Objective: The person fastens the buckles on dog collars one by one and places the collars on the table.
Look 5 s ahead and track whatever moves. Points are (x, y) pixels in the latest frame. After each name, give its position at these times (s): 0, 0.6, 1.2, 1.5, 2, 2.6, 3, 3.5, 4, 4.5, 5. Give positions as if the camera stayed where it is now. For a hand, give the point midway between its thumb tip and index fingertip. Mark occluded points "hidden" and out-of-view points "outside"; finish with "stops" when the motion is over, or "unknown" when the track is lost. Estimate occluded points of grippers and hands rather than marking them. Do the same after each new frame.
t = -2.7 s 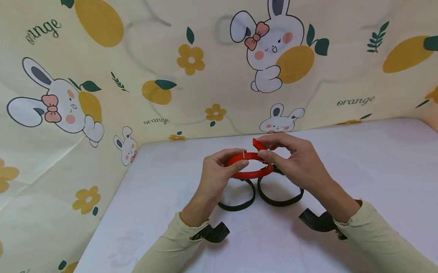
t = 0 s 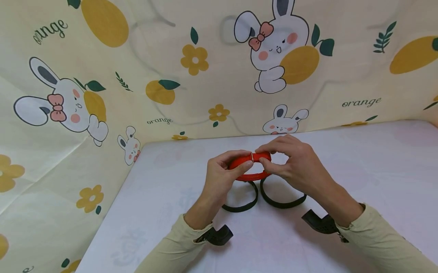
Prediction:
red dog collar: (251, 167) (252, 165) (253, 167) (253, 164) (259, 163) (248, 152) (245, 150) (249, 141) (249, 145) (251, 148) (252, 148)
left hand: (254, 156) (251, 153) (252, 154) (246, 149) (247, 151) (228, 141) (223, 138) (230, 142) (232, 146) (235, 149) (238, 149)
right hand: (264, 157) (262, 153) (259, 157) (261, 156) (265, 149) (273, 144) (272, 150) (277, 140) (275, 144) (274, 148) (272, 147)

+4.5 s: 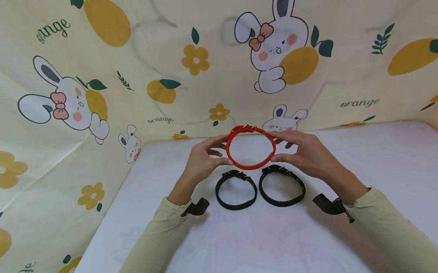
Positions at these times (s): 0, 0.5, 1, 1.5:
left hand: (235, 148) (238, 148) (239, 152) (239, 156)

